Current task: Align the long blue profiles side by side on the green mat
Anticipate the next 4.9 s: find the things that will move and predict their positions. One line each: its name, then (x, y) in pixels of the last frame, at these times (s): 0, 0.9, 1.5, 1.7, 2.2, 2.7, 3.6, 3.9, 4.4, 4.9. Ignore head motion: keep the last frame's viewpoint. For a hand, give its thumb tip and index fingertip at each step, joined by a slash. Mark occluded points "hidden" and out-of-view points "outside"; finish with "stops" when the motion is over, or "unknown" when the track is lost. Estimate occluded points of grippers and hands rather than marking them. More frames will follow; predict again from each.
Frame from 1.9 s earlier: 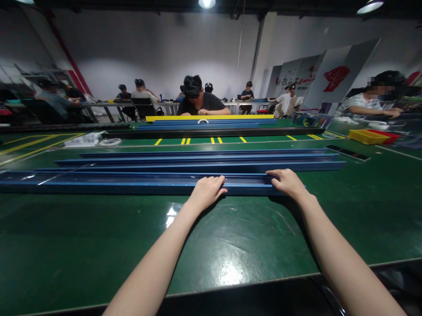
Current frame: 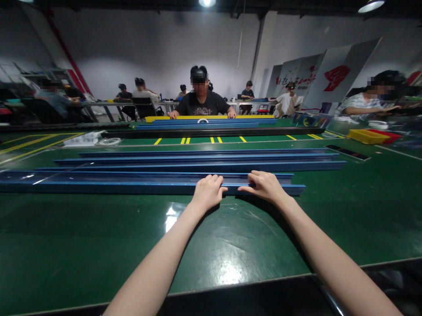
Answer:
long blue channel profile: (125, 183) (126, 183) (124, 183) (123, 182) (123, 183) (128, 182) (139, 184) stops
right hand: (240, 188)/(251, 186) (240, 187)/(254, 186) (241, 187)/(254, 187) (243, 179)/(251, 181) (242, 177)/(243, 176) (247, 177)/(246, 176) (263, 179)/(257, 173) stops

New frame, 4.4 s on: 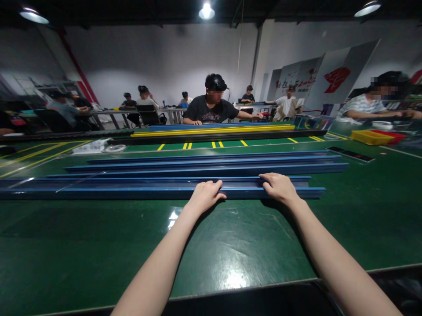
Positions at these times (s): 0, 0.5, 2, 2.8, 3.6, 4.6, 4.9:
long blue channel profile: (142, 189) (143, 189) (143, 188) (160, 189) stops
right hand: (265, 182)/(258, 177) (266, 183)/(258, 177) (246, 181)/(243, 179) (263, 179)/(260, 177) (257, 181)/(251, 176) stops

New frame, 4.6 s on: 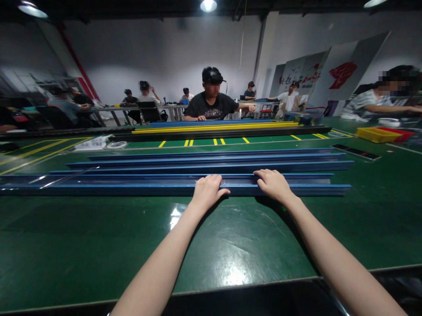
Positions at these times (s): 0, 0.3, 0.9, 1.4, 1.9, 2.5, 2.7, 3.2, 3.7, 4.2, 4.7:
long blue channel profile: (162, 185) (161, 186) (161, 186) (161, 185) (161, 186) (162, 186) (162, 186) (175, 187) stops
right hand: (260, 179)/(253, 174) (259, 179)/(254, 174) (259, 179)/(253, 174) (259, 179)/(254, 174) (259, 179)/(253, 174) (259, 179)/(253, 174) (259, 179)/(253, 174) (271, 178)/(264, 174) (263, 175)/(264, 177) (246, 176)/(248, 177) (252, 176)/(250, 176)

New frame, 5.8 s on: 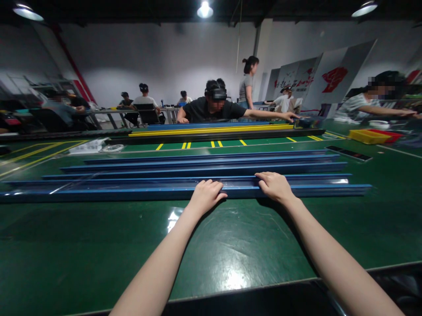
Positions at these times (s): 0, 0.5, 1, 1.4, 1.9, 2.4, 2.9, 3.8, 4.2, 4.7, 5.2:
long blue channel profile: (183, 190) (184, 189) (184, 189) (185, 189) (186, 189) (185, 188) (185, 188) (186, 188) (186, 188) (186, 189) (193, 189)

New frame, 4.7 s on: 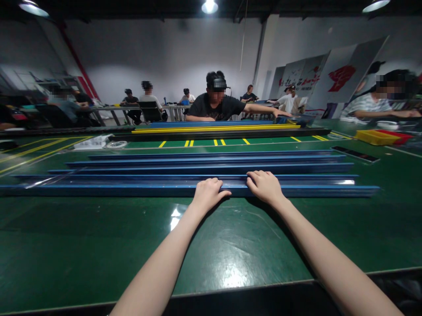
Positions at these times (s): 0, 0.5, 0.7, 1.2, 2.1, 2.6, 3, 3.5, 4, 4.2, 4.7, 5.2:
long blue channel profile: (189, 186) (196, 187) (201, 187) (207, 187) (217, 187) (216, 186) (215, 186) (216, 186) (216, 187) (216, 186) (217, 186) (232, 186)
right hand: (248, 178)/(247, 176) (257, 178)/(253, 175) (264, 178)/(260, 175) (262, 172)/(265, 180) (264, 175)/(262, 177) (264, 175)/(261, 177) (264, 175)/(261, 177) (264, 175)/(261, 177) (260, 176)/(261, 178) (251, 178)/(254, 173) (244, 178)/(244, 178) (263, 177)/(260, 175)

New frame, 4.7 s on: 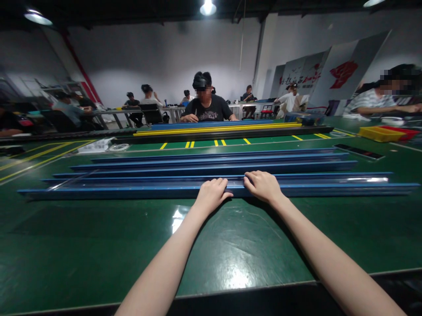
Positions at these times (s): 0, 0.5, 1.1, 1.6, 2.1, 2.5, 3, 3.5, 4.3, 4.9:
long blue channel profile: (218, 187) (233, 187) (232, 187) (233, 186) (234, 187) (233, 186) (233, 187) (234, 186) (233, 186) (244, 186)
right hand: (245, 178)/(245, 178) (264, 177)/(261, 175) (268, 179)/(262, 174) (257, 177)/(257, 175) (245, 189)/(250, 189) (247, 191)/(250, 187) (246, 191)/(246, 186) (242, 190)/(238, 184) (247, 178)/(248, 178) (262, 176)/(259, 176)

